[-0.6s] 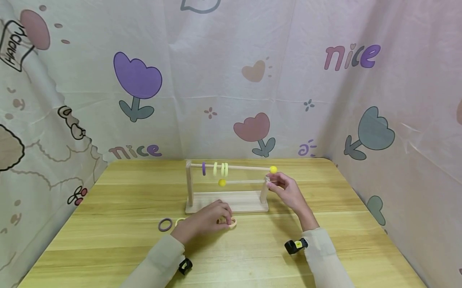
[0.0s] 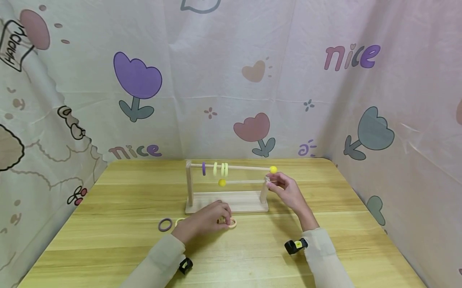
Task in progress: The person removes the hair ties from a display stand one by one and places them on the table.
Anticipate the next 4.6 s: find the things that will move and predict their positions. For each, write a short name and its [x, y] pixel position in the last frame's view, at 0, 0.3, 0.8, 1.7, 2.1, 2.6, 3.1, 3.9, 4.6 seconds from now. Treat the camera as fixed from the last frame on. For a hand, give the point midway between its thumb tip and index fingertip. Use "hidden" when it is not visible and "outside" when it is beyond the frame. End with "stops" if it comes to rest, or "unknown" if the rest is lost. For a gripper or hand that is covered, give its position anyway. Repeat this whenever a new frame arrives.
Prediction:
left hand: [224, 230] [224, 229] [225, 227] [218, 219] [209, 217] [200, 211] [182, 198] [182, 167] [185, 165]

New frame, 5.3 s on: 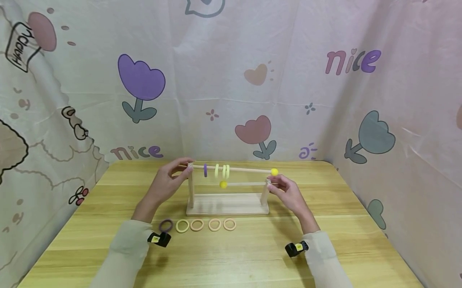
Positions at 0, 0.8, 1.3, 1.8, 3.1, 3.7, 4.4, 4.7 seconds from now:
right hand: [264, 184] [264, 183] [274, 174] [277, 163] [227, 179] [222, 179] [228, 177] [229, 177]

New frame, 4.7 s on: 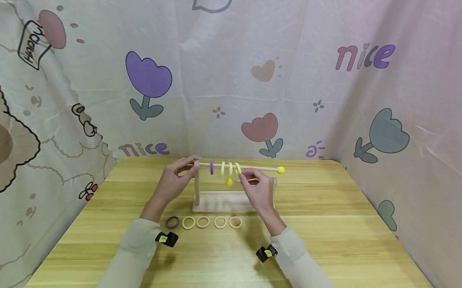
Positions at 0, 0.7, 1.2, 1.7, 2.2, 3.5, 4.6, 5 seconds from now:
pale yellow hair tie: [238, 169] [243, 170] [250, 167] [257, 167] [265, 170] [282, 169] [288, 174] [278, 181]
right hand: [235, 175] [243, 173] [248, 173] [254, 173] [263, 175] [282, 173] [286, 180] [278, 188]

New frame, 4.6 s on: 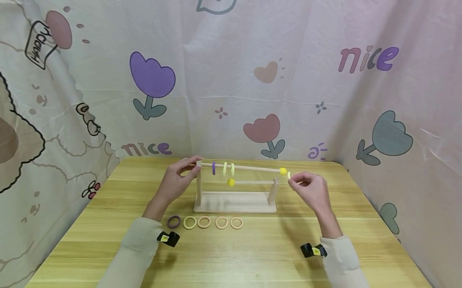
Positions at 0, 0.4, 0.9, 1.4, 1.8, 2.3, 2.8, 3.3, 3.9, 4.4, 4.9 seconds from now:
pale yellow hair tie: [289, 175] [280, 182] [271, 189] [265, 196] [262, 200] [258, 204] [254, 210] [252, 216] [250, 221] stops
right hand: [288, 182] [280, 189] [271, 195] [264, 204] [260, 208] [256, 213] [253, 218] [251, 223] [250, 228] stops

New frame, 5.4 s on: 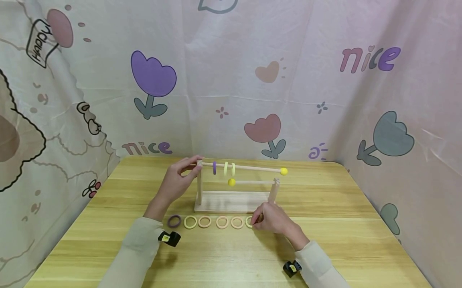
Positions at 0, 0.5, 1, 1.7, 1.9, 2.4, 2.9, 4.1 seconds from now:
right hand: [249, 229] [249, 229] [249, 229] [248, 229] [246, 225] [242, 204] [237, 187] [228, 177]

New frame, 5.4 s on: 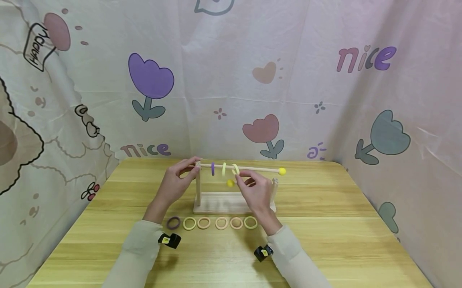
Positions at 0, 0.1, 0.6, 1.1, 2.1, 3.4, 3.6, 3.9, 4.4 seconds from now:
pale yellow hair tie: [235, 170] [237, 170] [240, 169] [247, 169] [258, 170] [278, 171] [281, 171] [283, 170] [291, 169]
right hand: [233, 176] [234, 175] [239, 175] [245, 175] [258, 175] [277, 178] [281, 177] [284, 177] [293, 174]

